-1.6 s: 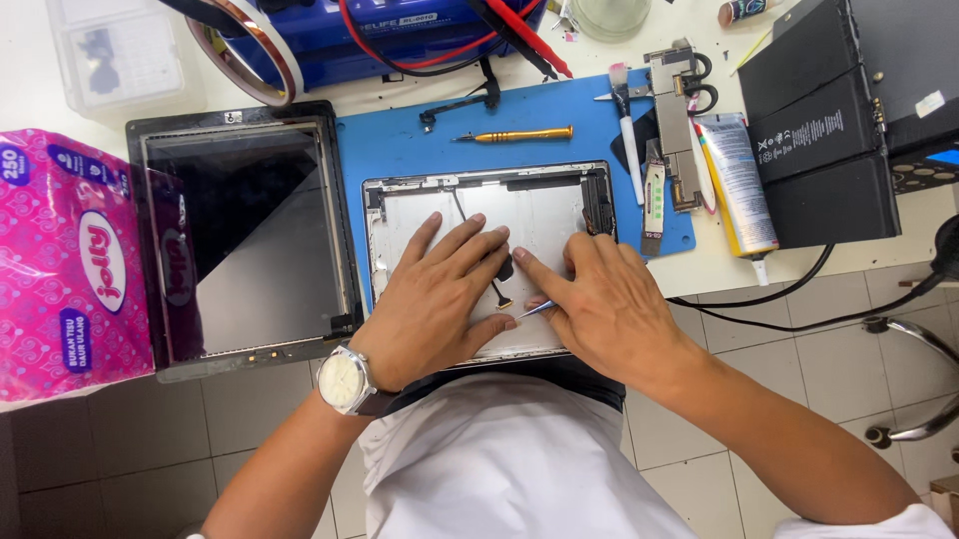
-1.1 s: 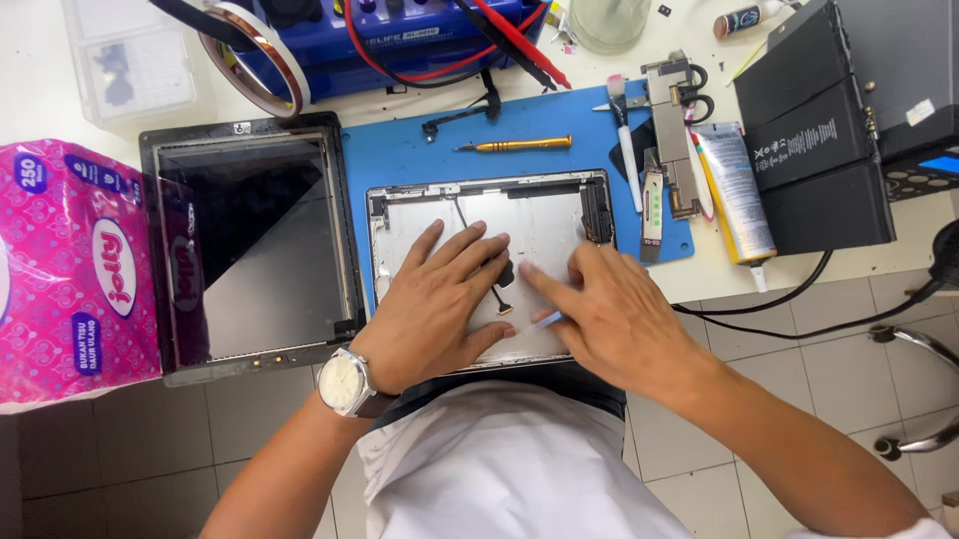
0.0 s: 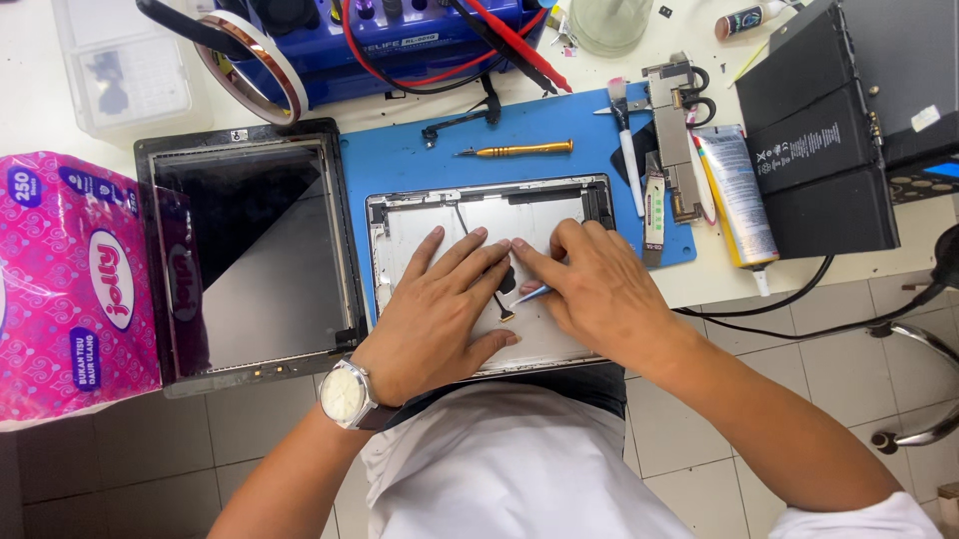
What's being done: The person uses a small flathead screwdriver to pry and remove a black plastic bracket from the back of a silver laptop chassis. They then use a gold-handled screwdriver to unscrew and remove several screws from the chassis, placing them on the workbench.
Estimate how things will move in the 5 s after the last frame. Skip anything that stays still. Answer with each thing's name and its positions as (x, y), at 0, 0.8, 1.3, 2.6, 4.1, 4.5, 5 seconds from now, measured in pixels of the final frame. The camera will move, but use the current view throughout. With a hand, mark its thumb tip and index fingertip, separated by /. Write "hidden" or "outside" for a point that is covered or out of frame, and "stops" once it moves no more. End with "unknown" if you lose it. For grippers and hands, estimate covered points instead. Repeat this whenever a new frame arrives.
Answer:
blue metal tweezers: (539, 292) (555, 323) (558, 312) (554, 260) (579, 235) (606, 223) (503, 170)
left hand: (518, 336)/(511, 257) (515, 334)/(508, 260) (514, 336)/(505, 259) (459, 293)/(441, 251) (517, 262)/(518, 252) (497, 233)/(496, 234) (364, 233)/(371, 195)
right hand: (543, 287)/(513, 243) (526, 303)/(523, 269) (535, 281)/(537, 276) (562, 258)/(525, 242) (558, 228)/(554, 224) (565, 214)/(558, 214) (478, 174)/(469, 94)

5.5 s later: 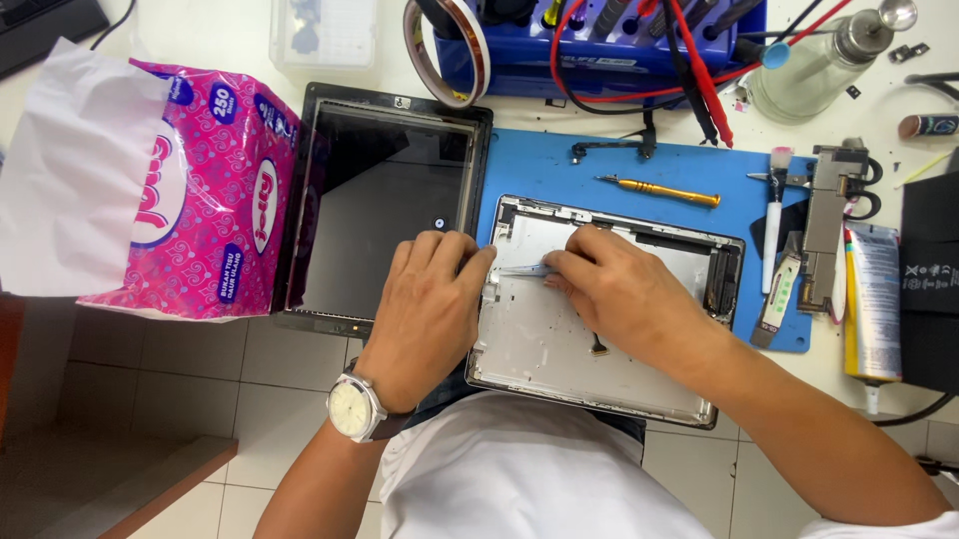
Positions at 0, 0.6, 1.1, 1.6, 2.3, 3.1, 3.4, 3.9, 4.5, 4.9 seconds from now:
blue metal tweezers: (536, 271) (537, 260) (560, 265) (588, 291) (700, 257) (791, 288) (779, 296) (745, 289) (767, 294) (760, 279)
left hand: (465, 279)/(493, 255) (475, 283)/(495, 262) (513, 271)/(517, 291) (533, 303)/(515, 322) (511, 296)/(485, 325) (639, 251)/(615, 236) (623, 245)/(618, 235) (627, 267)/(625, 243) (679, 337)/(681, 320) (696, 375)/(712, 354)
right hand: (558, 274)/(554, 264) (558, 260)/(556, 262) (569, 262)/(571, 259) (594, 295)/(601, 271) (716, 262)/(715, 245) (761, 290)/(780, 268) (763, 288)/(760, 276) (736, 301)/(732, 273) (753, 305)/(745, 279) (742, 293)/(737, 267)

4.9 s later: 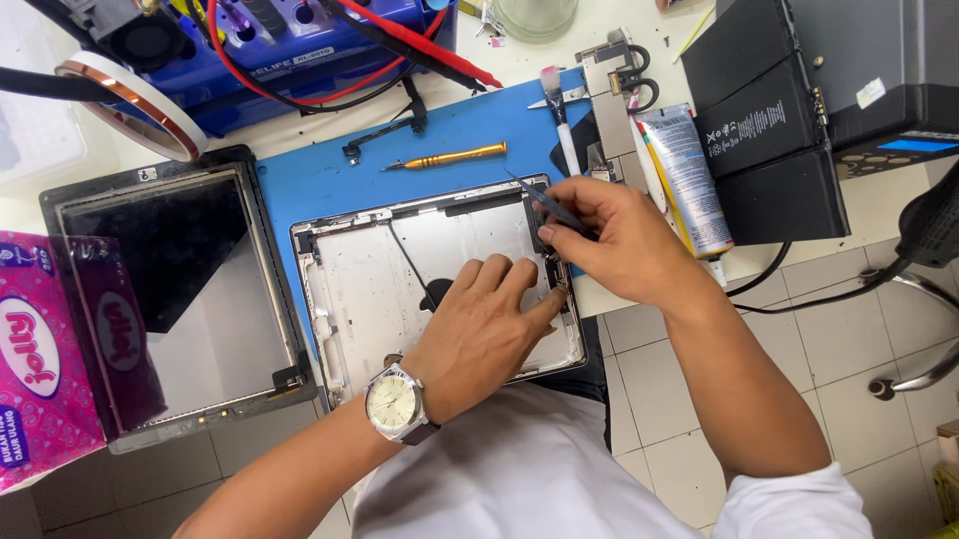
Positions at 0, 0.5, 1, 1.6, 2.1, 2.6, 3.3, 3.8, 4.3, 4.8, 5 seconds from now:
blue metal tweezers: (559, 211) (587, 214) (606, 218) (608, 207) (567, 171) (544, 180) (549, 174) (548, 154) (556, 183) stops
gold-handled screwdriver: (445, 157) (445, 157) (445, 157) (445, 157) (445, 157) (445, 157) (445, 157) (445, 157) (454, 158) (619, 182) (609, 201)
left hand: (543, 324)/(553, 298) (559, 312)/(549, 301) (541, 300)/(543, 279) (529, 277)/(530, 254) (474, 242)/(496, 203) (462, 249)/(491, 209) (512, 260)/(513, 262) (511, 256)/(521, 251) (512, 267)/(516, 257) (517, 263)/(508, 266) (502, 267)/(505, 269)
right hand: (549, 231)/(536, 208) (578, 228)/(566, 207) (595, 230)/(584, 209) (601, 221)/(594, 190) (576, 194)/(576, 175) (560, 199)/(563, 193) (560, 204)/(562, 179) (542, 171)/(533, 152) (492, 156)/(488, 148) (630, 181)/(636, 166) (609, 196)/(615, 184)

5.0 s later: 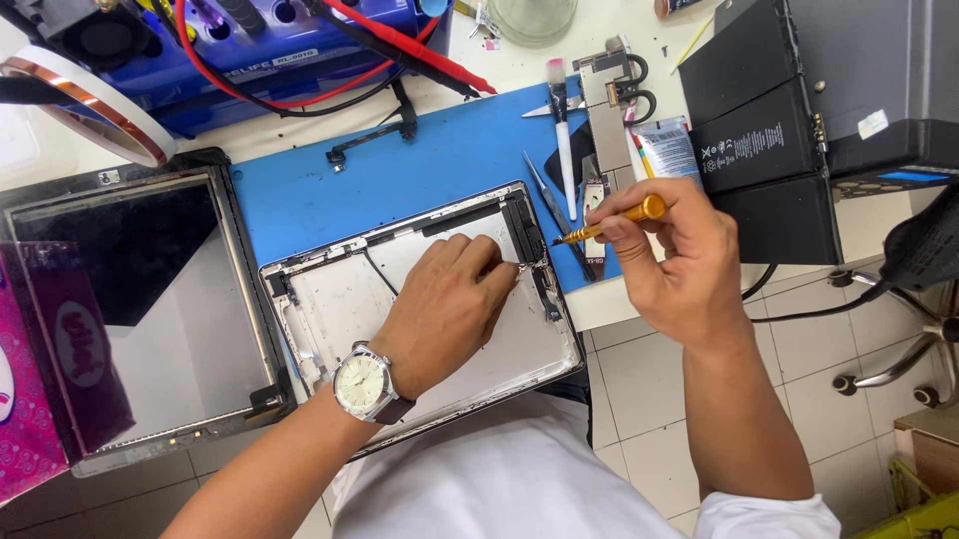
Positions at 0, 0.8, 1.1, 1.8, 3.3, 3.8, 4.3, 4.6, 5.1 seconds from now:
gold-handled screwdriver: (608, 225) (602, 233) (603, 233) (609, 232) (576, 240) (568, 250) (568, 242) (561, 250) (562, 250)
left hand: (494, 282)/(497, 284) (505, 286)/(504, 284) (505, 273)/(511, 264) (512, 266)/(523, 250) (520, 270)/(536, 264) (511, 277)/(519, 272) (514, 282)/(508, 278) (510, 287)/(503, 280) (502, 288)/(501, 275)
right hand: (609, 221)/(614, 207) (599, 225)/(608, 220) (603, 225)/(610, 220) (608, 226)/(617, 218) (555, 244)/(563, 206) (557, 263)/(559, 228) (571, 242)/(560, 216) (558, 250)/(545, 222) (563, 250)/(550, 219)

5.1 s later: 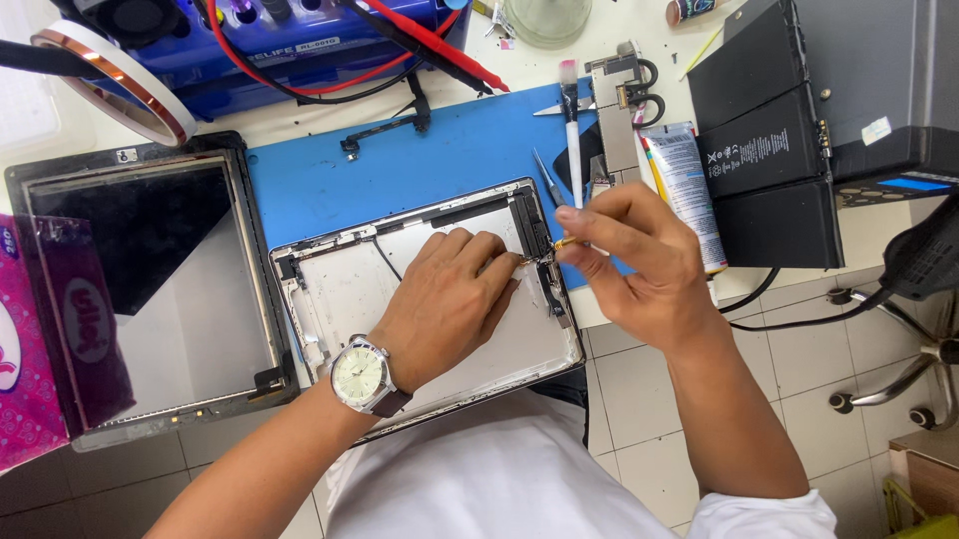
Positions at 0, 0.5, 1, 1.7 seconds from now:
left hand: (508, 281)/(507, 268) (504, 288)/(509, 266) (507, 291)/(510, 269) (524, 302)/(522, 291)
right hand: (571, 243)/(560, 210) (575, 238)/(569, 197) (574, 245)/(580, 192) (572, 242)/(591, 180)

